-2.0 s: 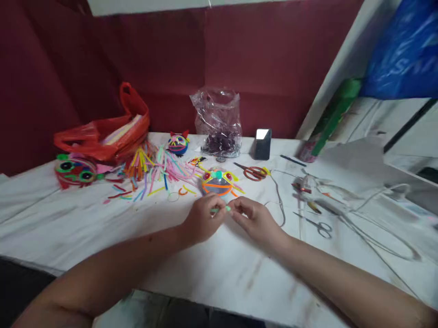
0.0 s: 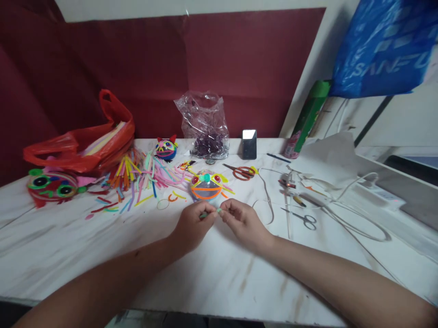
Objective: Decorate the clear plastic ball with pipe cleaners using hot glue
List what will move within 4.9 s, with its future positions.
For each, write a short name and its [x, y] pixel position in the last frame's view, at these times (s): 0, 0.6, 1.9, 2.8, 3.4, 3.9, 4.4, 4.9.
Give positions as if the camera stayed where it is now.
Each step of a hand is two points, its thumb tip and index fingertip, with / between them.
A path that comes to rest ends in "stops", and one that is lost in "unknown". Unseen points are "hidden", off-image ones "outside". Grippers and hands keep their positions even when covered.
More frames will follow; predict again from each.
light green pipe cleaner: [218, 210] [218, 211] [218, 216] [219, 216] [220, 210] [219, 220] [219, 212] [219, 217]
right hand: [220, 211]/[222, 216] [219, 211]/[220, 215] [223, 217]/[223, 225] [223, 219]/[224, 225] [220, 210]/[225, 216] [224, 221]/[223, 226] [219, 214]/[221, 218] [224, 218]/[223, 224]

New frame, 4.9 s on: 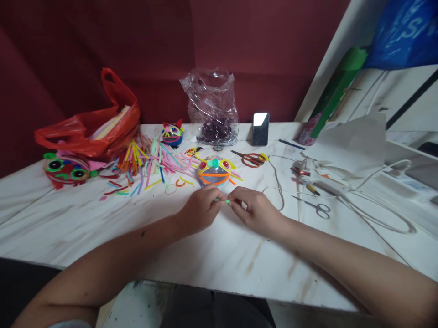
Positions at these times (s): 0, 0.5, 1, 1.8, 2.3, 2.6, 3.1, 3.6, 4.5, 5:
light green pipe cleaner: [227, 201] [227, 196] [227, 202] [228, 197] [223, 192] [228, 195] [226, 206] [228, 195] [225, 198] [225, 198]
left hand: [221, 201]/[221, 206] [222, 199]/[220, 202] [222, 202]/[221, 206] [220, 200]/[221, 205] [218, 194]/[218, 198] [222, 199]/[221, 203] [221, 202]/[221, 208] [224, 198]/[223, 197] [222, 201]/[219, 205] [225, 198]/[219, 202]
right hand: [232, 203]/[231, 209] [227, 200]/[228, 202] [232, 204]/[232, 210] [232, 198]/[233, 204] [227, 199]/[226, 200] [227, 198]/[229, 203] [230, 207]/[231, 214] [230, 196]/[231, 203] [230, 202]/[231, 209] [231, 203]/[224, 206]

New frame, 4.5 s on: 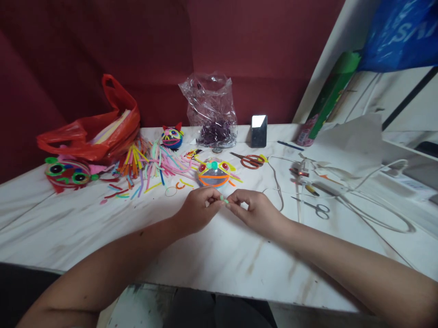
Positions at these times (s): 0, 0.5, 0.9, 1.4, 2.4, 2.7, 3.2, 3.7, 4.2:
light green pipe cleaner: [224, 200] [224, 199] [227, 205] [224, 200] [226, 211] [220, 202] [210, 195] [214, 195] [213, 196]
white hot glue gun: [300, 170] [300, 170] [300, 170] [300, 170] [300, 170] [300, 170] [305, 163] [308, 155] [269, 214]
left hand: [222, 203]/[218, 207] [225, 200]/[219, 204] [229, 205]/[220, 209] [225, 200]/[219, 204] [227, 212]/[218, 214] [222, 202]/[213, 207] [210, 195]/[204, 201] [213, 196]/[208, 202] [209, 194]/[207, 201]
right hand: [229, 203]/[230, 211] [230, 205]/[224, 207] [234, 202]/[226, 205] [235, 204]/[222, 202] [226, 208]/[228, 205] [304, 127]/[301, 134] [305, 175]/[309, 173] [298, 167]/[282, 172] [262, 226]/[253, 221]

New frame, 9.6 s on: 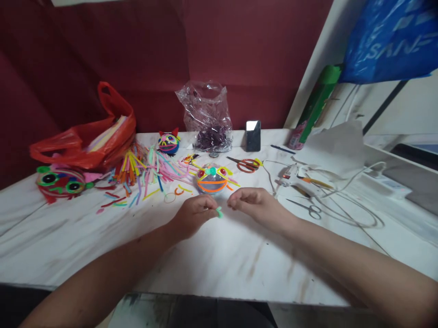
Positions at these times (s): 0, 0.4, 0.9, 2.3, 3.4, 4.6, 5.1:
light green pipe cleaner: [220, 213] [222, 217] [220, 211] [218, 208] [221, 207] [222, 210] [226, 199]
left hand: [219, 213]/[215, 216] [222, 217]/[216, 220] [219, 209]/[215, 214] [216, 206]/[212, 212] [221, 209]/[217, 212] [220, 210]/[214, 209] [205, 187]/[198, 180]
right hand: [231, 203]/[232, 206] [222, 215]/[223, 216] [226, 210]/[221, 215] [216, 211]/[218, 211] [219, 208]/[222, 213] [221, 211]/[222, 216] [230, 199]/[233, 204]

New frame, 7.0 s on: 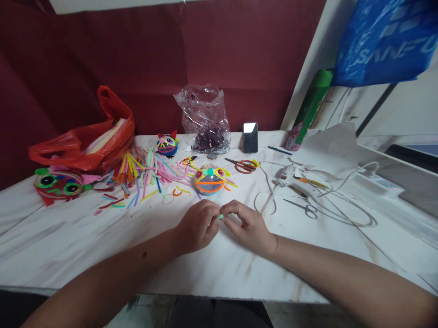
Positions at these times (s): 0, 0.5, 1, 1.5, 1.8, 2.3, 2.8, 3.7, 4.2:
light green pipe cleaner: [221, 217] [221, 214] [217, 206] [214, 201] [210, 195] [215, 200] stops
white hot glue gun: [285, 175] [285, 175] [285, 175] [280, 173] [280, 180] [263, 206] stops
left hand: [215, 218]/[220, 220] [216, 216]/[220, 213] [210, 207]/[214, 209] [207, 203]/[212, 204] [204, 200]/[211, 199] [209, 204]/[214, 203] stops
right hand: [225, 216]/[223, 217] [230, 216]/[226, 220] [274, 169]/[271, 168] [293, 181]/[294, 177] [276, 194]/[270, 201] [263, 221]/[262, 232] [262, 221]/[263, 233] [261, 221]/[261, 231] [262, 223]/[260, 230]

